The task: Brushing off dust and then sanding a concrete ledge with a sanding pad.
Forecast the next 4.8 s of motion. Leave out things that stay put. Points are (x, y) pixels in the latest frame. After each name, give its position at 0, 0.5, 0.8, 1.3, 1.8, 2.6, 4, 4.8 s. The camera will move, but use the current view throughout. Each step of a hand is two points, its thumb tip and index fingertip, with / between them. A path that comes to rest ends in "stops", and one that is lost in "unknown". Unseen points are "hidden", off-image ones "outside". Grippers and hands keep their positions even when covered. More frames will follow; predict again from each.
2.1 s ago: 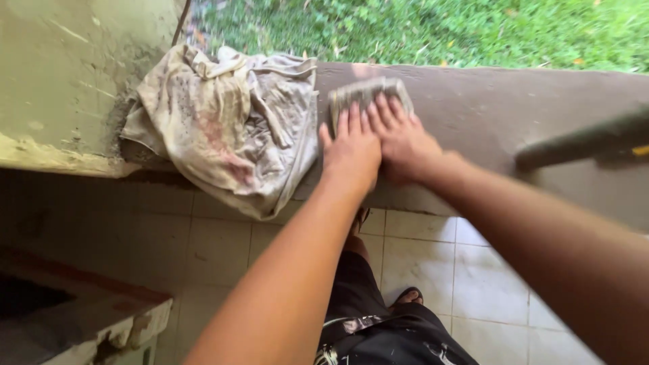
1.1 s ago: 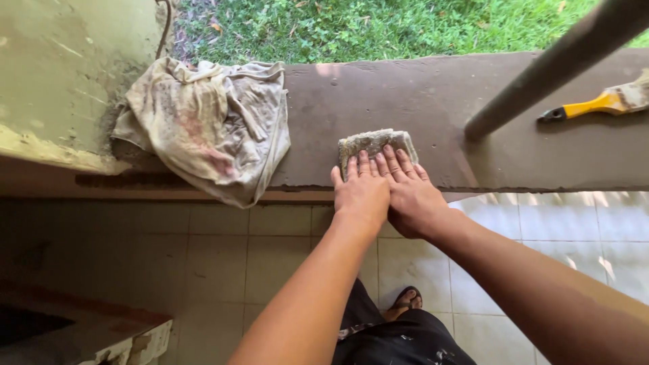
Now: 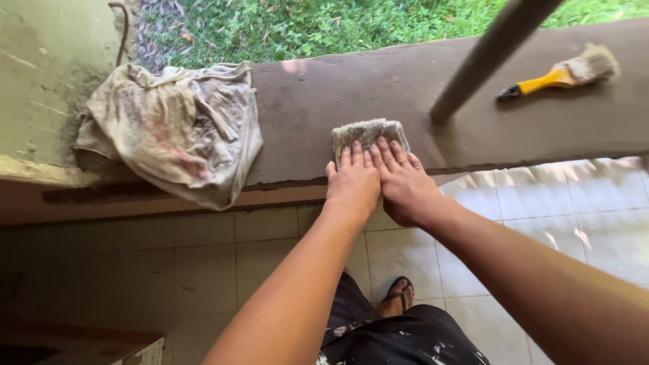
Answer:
folded grey sanding pad: (370, 149) (374, 95) (377, 68) (384, 144) (390, 91) (366, 163) (335, 152) (301, 79)
left hand: (369, 182)/(367, 147) (362, 125)/(366, 96) (368, 88)/(373, 68) (376, 173)/(380, 143) (380, 111)/(386, 91) (360, 199)/(361, 162) (335, 194)/(329, 155) (301, 123)/(293, 82)
right hand: (388, 194)/(374, 148) (382, 143)/(375, 94) (387, 120)/(382, 66) (392, 190)/(390, 143) (394, 131)/(396, 92) (381, 202)/(372, 160) (351, 192)/(337, 153) (318, 125)/(303, 82)

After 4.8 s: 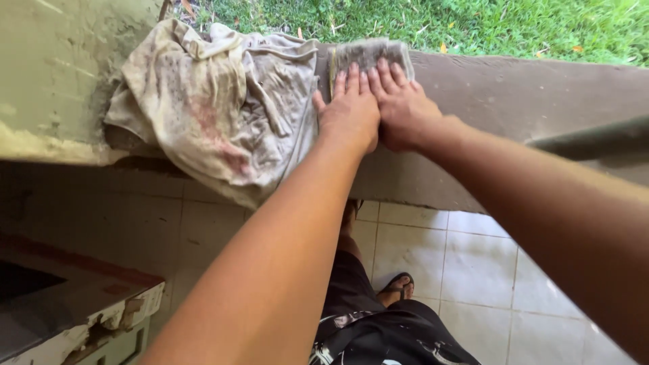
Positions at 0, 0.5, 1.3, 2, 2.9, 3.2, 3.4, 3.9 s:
folded grey sanding pad: (371, 71) (393, 165) (373, 78) (380, 130) (389, 157) (387, 153) (371, 103) (362, 80)
left hand: (360, 126)/(361, 74) (384, 204)/(384, 161) (364, 127)/(366, 80) (373, 172)/(373, 130) (383, 196)/(382, 155) (378, 190)/(378, 151) (362, 151)/(362, 105) (352, 126)/(355, 81)
right hand: (376, 128)/(370, 73) (401, 212)/(392, 164) (378, 134)/(372, 82) (388, 180)/(380, 131) (397, 206)/(391, 158) (393, 198)/(387, 152) (376, 155)/(369, 105) (373, 137)/(365, 82)

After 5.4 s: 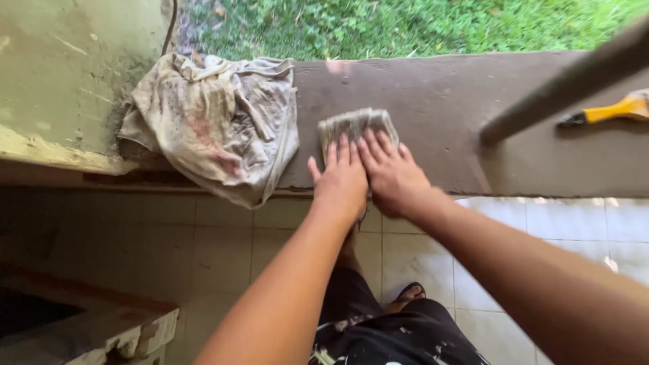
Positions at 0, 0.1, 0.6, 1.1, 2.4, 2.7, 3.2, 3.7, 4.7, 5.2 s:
folded grey sanding pad: (359, 139) (363, 159) (341, 104) (347, 109) (353, 114) (375, 171) (340, 91) (349, 116) (333, 73) (372, 162)
left hand: (353, 190)/(350, 141) (358, 206)/(356, 158) (337, 146)/(334, 106) (343, 154)/(342, 110) (352, 153)/(349, 116) (372, 205)/(368, 169) (335, 123)/(332, 94) (347, 150)/(344, 116) (329, 108)/(328, 74) (368, 195)/(366, 159)
right hand: (372, 186)/(359, 141) (382, 203)/(366, 158) (353, 150)/(344, 106) (360, 155)/(351, 111) (365, 162)/(356, 117) (386, 216)/(376, 172) (350, 136)/(340, 92) (363, 162)/(353, 117) (347, 119)/(337, 74) (392, 206)/(376, 162)

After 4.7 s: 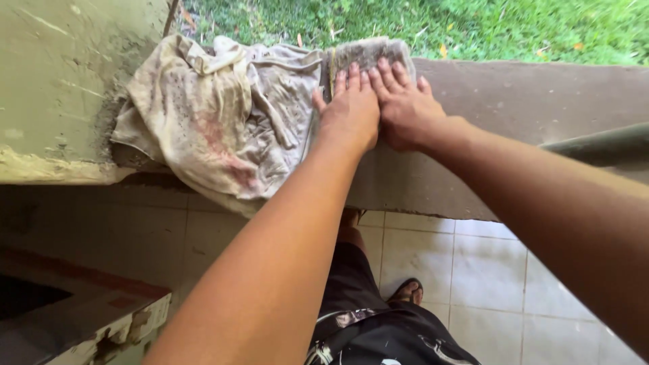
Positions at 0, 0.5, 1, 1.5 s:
folded grey sanding pad: (370, 71) (407, 179) (381, 84) (397, 119)
left hand: (363, 112)/(363, 71) (399, 215)/(399, 174) (369, 122)/(372, 85) (389, 158)/(390, 119)
right hand: (379, 125)/(374, 71) (424, 229)/(412, 180) (385, 143)/(381, 83) (405, 183)/(399, 121)

